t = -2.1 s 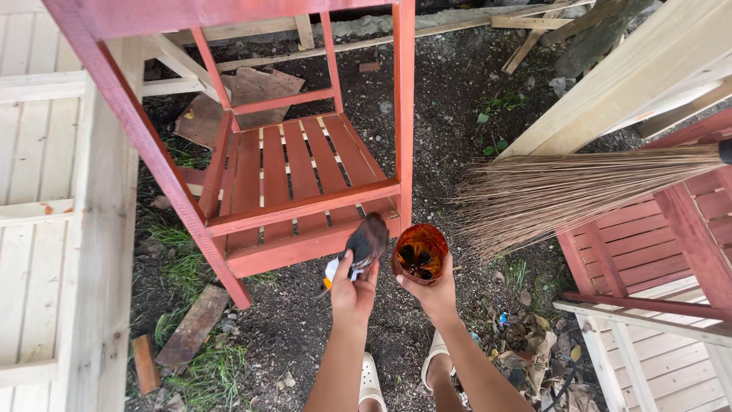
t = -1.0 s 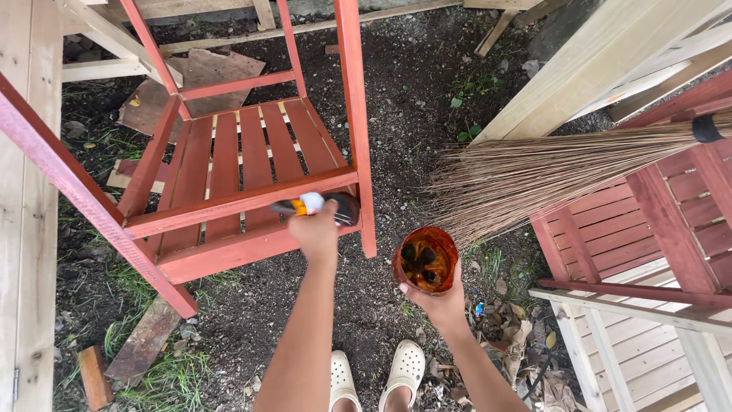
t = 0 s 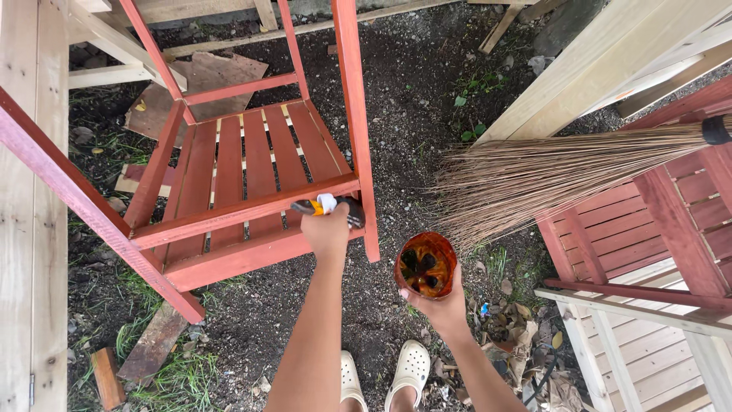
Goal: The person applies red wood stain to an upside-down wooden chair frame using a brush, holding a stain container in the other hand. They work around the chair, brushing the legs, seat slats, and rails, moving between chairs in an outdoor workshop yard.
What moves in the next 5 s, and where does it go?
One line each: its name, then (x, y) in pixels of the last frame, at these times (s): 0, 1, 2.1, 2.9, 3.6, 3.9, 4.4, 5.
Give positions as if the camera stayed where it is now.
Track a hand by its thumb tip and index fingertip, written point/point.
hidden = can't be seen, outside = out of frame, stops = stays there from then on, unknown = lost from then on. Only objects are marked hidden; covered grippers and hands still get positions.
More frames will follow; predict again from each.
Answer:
paintbrush with orange and white handle: (329, 206) (359, 189) (299, 215) (285, 236) (311, 233) (211, 253) (231, 240) (205, 262)
red-stained cut plastic bottle container: (426, 265) (416, 273) (427, 269) (388, 263) (376, 257) (357, 254) (354, 244) (355, 232)
left hand: (343, 203)/(336, 206) (359, 200)/(355, 190) (301, 226)/(281, 218) (282, 238)/(289, 227) (302, 242)/(302, 227) (202, 262)/(201, 254) (217, 257)/(208, 251) (225, 265)/(218, 262)
right hand: (404, 290)/(432, 253) (395, 301)/(423, 259) (408, 295)/(433, 253) (373, 293)/(394, 246) (359, 289)/(382, 245) (340, 285)/(362, 238) (344, 278)/(357, 227) (353, 270)/(355, 214)

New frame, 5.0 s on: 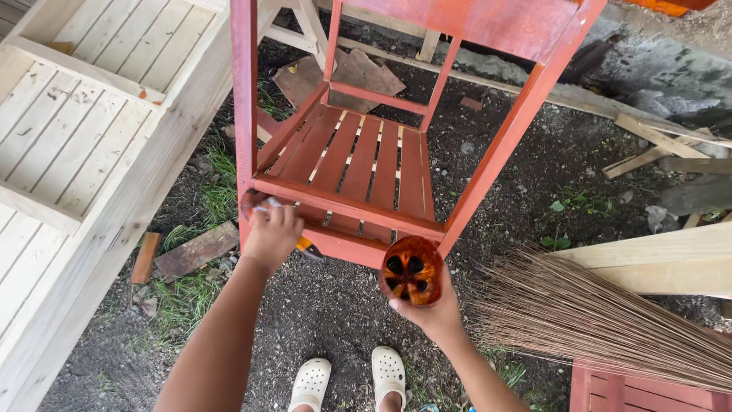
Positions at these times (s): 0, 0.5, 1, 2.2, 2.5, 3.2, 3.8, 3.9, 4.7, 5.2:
paintbrush with orange and white handle: (278, 220) (284, 217) (284, 206) (279, 207) (282, 204) (371, 260) (320, 278) (323, 281) (355, 291) (385, 262)
red-stained cut plastic bottle container: (412, 271) (390, 280) (390, 284) (398, 294) (403, 300) (441, 319) (408, 334) (407, 337) (437, 332) (446, 315)
left hand: (290, 231)/(287, 225) (290, 222)/(289, 213) (287, 210)/(279, 206) (274, 217)/(267, 203) (288, 212)/(275, 208) (389, 264)/(380, 247) (332, 280)/(324, 262) (336, 283)/(329, 266) (361, 284)/(359, 274) (391, 246)/(399, 246)
right hand: (393, 302)/(419, 256) (371, 312)/(398, 263) (371, 314)/(400, 265) (376, 321)/(407, 278) (380, 325)/(411, 286) (413, 336)/(451, 311) (378, 348)/(420, 328) (377, 349)/(418, 330) (411, 342)/(450, 322) (421, 321)/(465, 302)

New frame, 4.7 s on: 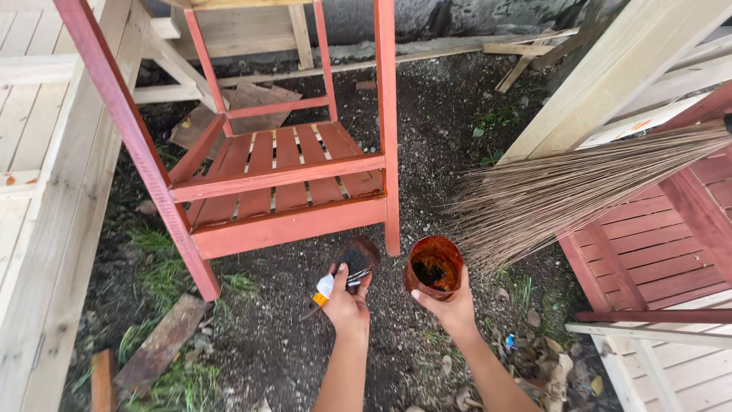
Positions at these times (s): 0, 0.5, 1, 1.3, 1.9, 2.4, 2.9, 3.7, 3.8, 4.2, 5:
paintbrush with orange and white handle: (341, 278) (355, 237) (350, 256) (363, 240) (359, 249) (357, 229) (355, 242) (357, 269) (357, 273) (357, 266) (358, 259)
red-stained cut plastic bottle container: (433, 267) (434, 251) (434, 252) (430, 252) (432, 252) (435, 257) (441, 258) (433, 258) (434, 260) (442, 265) (439, 267)
left hand: (343, 267)/(336, 261) (353, 218)/(360, 215) (353, 238)/(351, 237) (359, 221)/(364, 217) (361, 231)/(361, 225) (348, 208)/(357, 208) (350, 223)/(358, 222) (364, 252)/(363, 254) (361, 254)/(357, 255) (367, 249)/(363, 243) (368, 246)/(359, 232)
right hand: (415, 290)/(440, 253) (415, 269)/(444, 231) (414, 268)/(444, 228) (409, 271)/(441, 229) (410, 268)/(449, 226) (411, 275)/(452, 234) (417, 273)/(457, 232) (410, 275)/(452, 233) (411, 277)/(451, 234) (418, 279)/(459, 240) (416, 282)/(458, 242)

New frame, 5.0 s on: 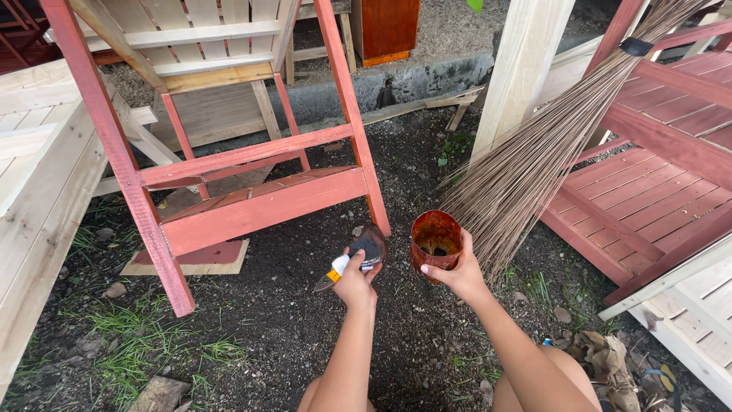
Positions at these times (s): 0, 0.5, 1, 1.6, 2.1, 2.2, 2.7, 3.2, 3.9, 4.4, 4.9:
paintbrush with orange and white handle: (350, 260) (341, 229) (325, 280) (219, 273) (228, 287) (224, 281) (215, 291) (201, 283) (216, 268) (218, 271) (215, 294)
red-stained cut plastic bottle container: (436, 244) (441, 245) (411, 244) (333, 245) (325, 242) (323, 242) (317, 234) (319, 224) (338, 241) stops
left hand: (357, 240)/(345, 233) (343, 207)/(336, 205) (339, 265)/(327, 256) (238, 275)/(232, 265) (246, 278)/(235, 270) (244, 277)/(235, 269) (233, 291)/(227, 281) (223, 287)/(218, 279) (236, 253)/(224, 252) (240, 248)/(229, 250) (243, 292)/(228, 281)
right hand: (416, 263)/(447, 216) (420, 266)/(450, 218) (392, 268)/(418, 217) (316, 276)/(326, 214) (308, 270)/(309, 209) (306, 272)/(306, 212) (301, 263)/(300, 207) (304, 254)/(305, 204) (326, 270)/(323, 219) (332, 270)/(327, 228) (331, 269)/(327, 227)

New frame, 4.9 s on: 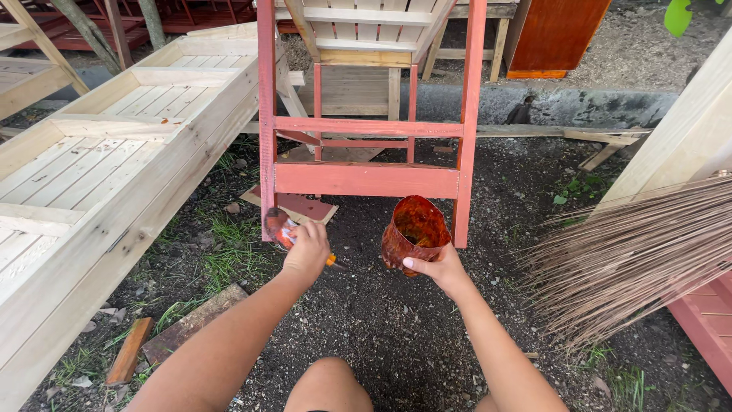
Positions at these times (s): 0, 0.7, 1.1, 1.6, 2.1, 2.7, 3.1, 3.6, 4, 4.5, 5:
paintbrush with orange and white handle: (296, 237) (295, 234) (300, 219) (313, 256) (307, 247) (304, 257) (335, 262) (326, 238) (314, 202) (445, 246) (426, 224)
red-stained cut plastic bottle container: (415, 233) (416, 239) (402, 241) (406, 243) (410, 240) (414, 238) (432, 237) (455, 239) (427, 228) (438, 261) (432, 242)
left hand: (318, 245)/(309, 231) (315, 233)/(310, 229) (325, 221)/(320, 216) (334, 250)/(327, 242) (320, 234)/(318, 234) (319, 249)/(316, 244) (333, 266)/(339, 241) (333, 242)/(329, 215) (340, 202)/(328, 183) (433, 250)/(446, 244) (419, 238)/(420, 221)
right hand: (396, 255)/(407, 216) (396, 263)/(409, 220) (382, 266)/(395, 219) (387, 270)/(400, 221) (392, 268)/(402, 222) (396, 264)/(407, 221) (415, 262)/(426, 218) (442, 266)/(450, 217) (411, 260)/(431, 202) (410, 274)/(441, 214) (406, 266)/(431, 212)

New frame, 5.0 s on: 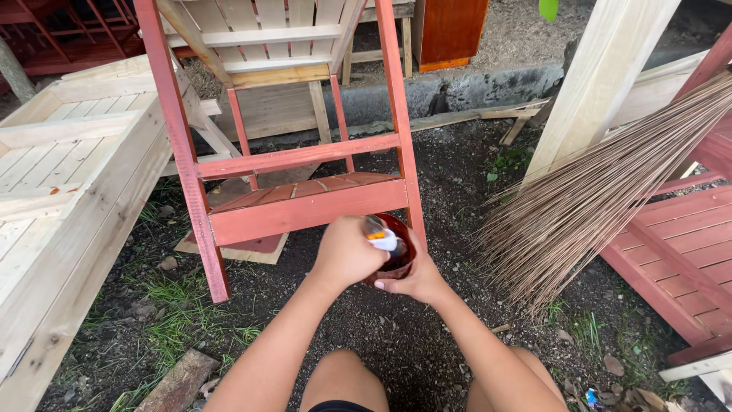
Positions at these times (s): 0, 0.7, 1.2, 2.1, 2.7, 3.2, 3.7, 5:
paintbrush with orange and white handle: (384, 238) (297, 230) (235, 251) (210, 263) (239, 250) (226, 254) (183, 253) (254, 240)
red-stained cut plastic bottle container: (393, 254) (394, 257) (391, 252) (429, 233) (414, 234) (402, 238) (365, 252) (388, 248)
left hand: (381, 254)/(378, 236) (309, 226)/(295, 207) (241, 234)/(228, 236) (216, 252)/(202, 252) (243, 233)/(225, 226) (235, 223)/(225, 230) (195, 228)/(180, 231) (260, 226)/(245, 222)
right hand: (375, 285)/(385, 223) (385, 287)/(392, 230) (382, 283)/(388, 232) (417, 259)/(422, 217) (402, 261)/(406, 217) (390, 264)/(395, 219) (355, 283)/(357, 236) (377, 277)/(382, 234)

